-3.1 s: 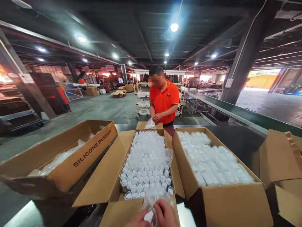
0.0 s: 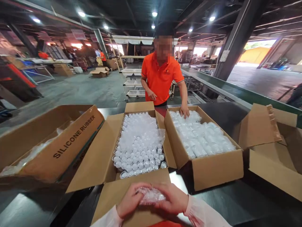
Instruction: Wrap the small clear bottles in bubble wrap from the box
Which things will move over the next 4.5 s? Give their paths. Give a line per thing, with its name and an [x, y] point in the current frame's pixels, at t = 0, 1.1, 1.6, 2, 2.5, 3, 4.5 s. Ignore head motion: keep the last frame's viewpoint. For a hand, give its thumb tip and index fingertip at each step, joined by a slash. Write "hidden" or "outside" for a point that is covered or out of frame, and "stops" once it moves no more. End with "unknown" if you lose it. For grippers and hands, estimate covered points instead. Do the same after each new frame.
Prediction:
bubble wrap pouch: [157, 137] [157, 137] [157, 137] [157, 137] [157, 150] [166, 160] [164, 164]
left hand: [148, 191]/[152, 188] [144, 167]/[144, 168] [141, 163]/[141, 164] [152, 144]/[154, 138] [145, 147]/[149, 152] [124, 172]/[123, 168] [156, 185]/[159, 178]

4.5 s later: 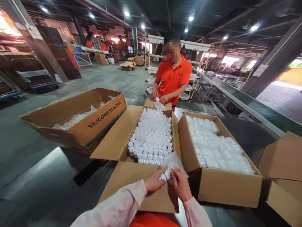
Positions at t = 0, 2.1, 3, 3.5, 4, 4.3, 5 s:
bubble wrap pouch: [172, 165] [161, 174] [167, 173] [165, 180] [174, 178] [179, 163] hidden
small bottle with white cap: [164, 176] hidden [163, 185] [163, 184] [171, 181] [178, 166] hidden
right hand: [174, 173]/[170, 169] [149, 193]/[145, 188] [172, 177]/[166, 173] [169, 189]/[167, 175] [173, 185]/[171, 174] [183, 171]/[184, 161] [191, 133]/[196, 129]

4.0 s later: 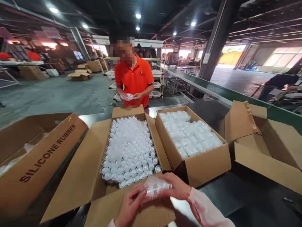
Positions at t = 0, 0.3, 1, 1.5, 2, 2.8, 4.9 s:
bubble wrap pouch: [155, 188] [157, 169] hidden hidden hidden hidden hidden
small bottle with white cap: [156, 189] [160, 169] hidden hidden hidden hidden hidden
bubble wrap pouch: hidden hidden [115, 142] [121, 149] [141, 165] [152, 167] [142, 191]
left hand: [146, 190]/[149, 187] [144, 173]/[144, 168] [123, 161]/[117, 159] [114, 146]/[114, 145] [127, 167]/[127, 171] [116, 183]/[113, 183] [144, 193]/[145, 196]
right hand: [158, 193]/[155, 181] [165, 172]/[165, 160] [165, 129]/[168, 123] [134, 149]/[135, 154] [150, 153]/[151, 152] [149, 183]/[149, 188] [140, 208]/[134, 206]

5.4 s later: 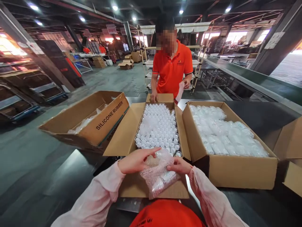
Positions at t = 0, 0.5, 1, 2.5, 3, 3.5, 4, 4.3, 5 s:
bubble wrap pouch: [159, 173] [166, 160] [169, 164] hidden hidden hidden hidden hidden hidden
small bottle with white cap: [163, 182] [167, 169] [169, 167] hidden hidden hidden hidden hidden hidden
bubble wrap pouch: [147, 125] [147, 125] [147, 125] [147, 125] [152, 125] [161, 146] [167, 163] [192, 147] [175, 162]
left hand: [152, 169]/[159, 149] [166, 163]/[166, 157] [166, 168]/[168, 162] [158, 143]/[159, 144] [150, 122]/[151, 123] [153, 131]/[154, 137] [156, 154]/[153, 156] [148, 149]/[146, 150] [132, 141]/[135, 143]
right hand: [168, 169]/[166, 171] [178, 156]/[175, 149] [174, 171]/[172, 156] [195, 113]/[195, 110] [174, 148]/[171, 146] [160, 159]/[163, 144] [180, 154]/[178, 157] [200, 136]/[195, 142] [173, 163]/[173, 167]

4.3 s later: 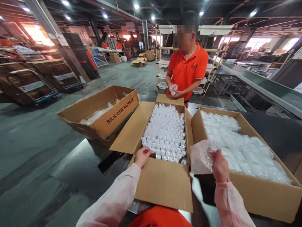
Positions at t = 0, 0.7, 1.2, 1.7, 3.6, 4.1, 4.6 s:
bubble wrap pouch: [201, 158] [180, 169] [178, 174] [176, 174] [166, 167] [166, 174] [163, 173]
small bottle with white cap: hidden [148, 148] [173, 182] [167, 187] [168, 176] [164, 179] [161, 182]
left hand: [154, 152]/[152, 152] [141, 142]/[143, 144] [175, 191]/[179, 175] [171, 179]/[170, 183] [174, 169]/[171, 170] unknown
right hand: [214, 149]/[207, 154] [179, 172]/[178, 175] [186, 173]/[181, 175] [174, 189]/[171, 182] [171, 189]/[167, 188] [164, 202]/[162, 202] [174, 162]/[176, 160]

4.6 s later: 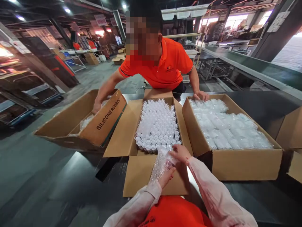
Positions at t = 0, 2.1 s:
bubble wrap pouch: [163, 165] [171, 166]
small bottle with white cap: [160, 175] [173, 170]
left hand: [175, 166]/[175, 168] [171, 181]/[173, 174]
right hand: [170, 154]/[171, 151] [177, 163]/[174, 161]

